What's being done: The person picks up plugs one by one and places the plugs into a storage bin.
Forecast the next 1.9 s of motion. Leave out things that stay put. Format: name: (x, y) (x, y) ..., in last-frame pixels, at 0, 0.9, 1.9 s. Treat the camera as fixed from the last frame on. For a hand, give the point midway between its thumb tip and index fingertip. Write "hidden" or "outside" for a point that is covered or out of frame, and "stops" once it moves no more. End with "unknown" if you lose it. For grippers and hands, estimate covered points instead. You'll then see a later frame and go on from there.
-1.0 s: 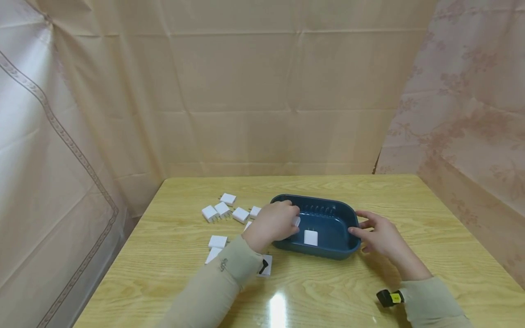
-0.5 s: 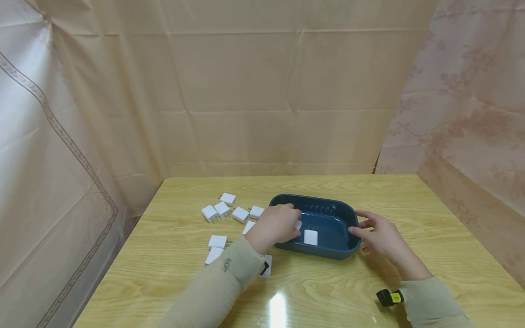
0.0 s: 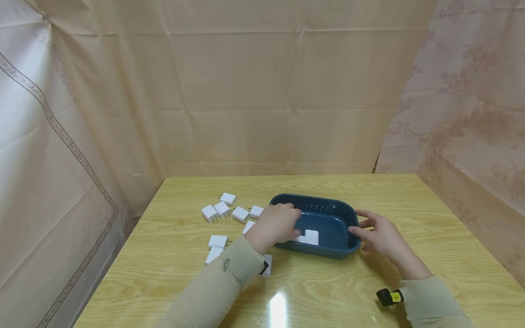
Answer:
left hand: (300, 226) (274, 225) unknown

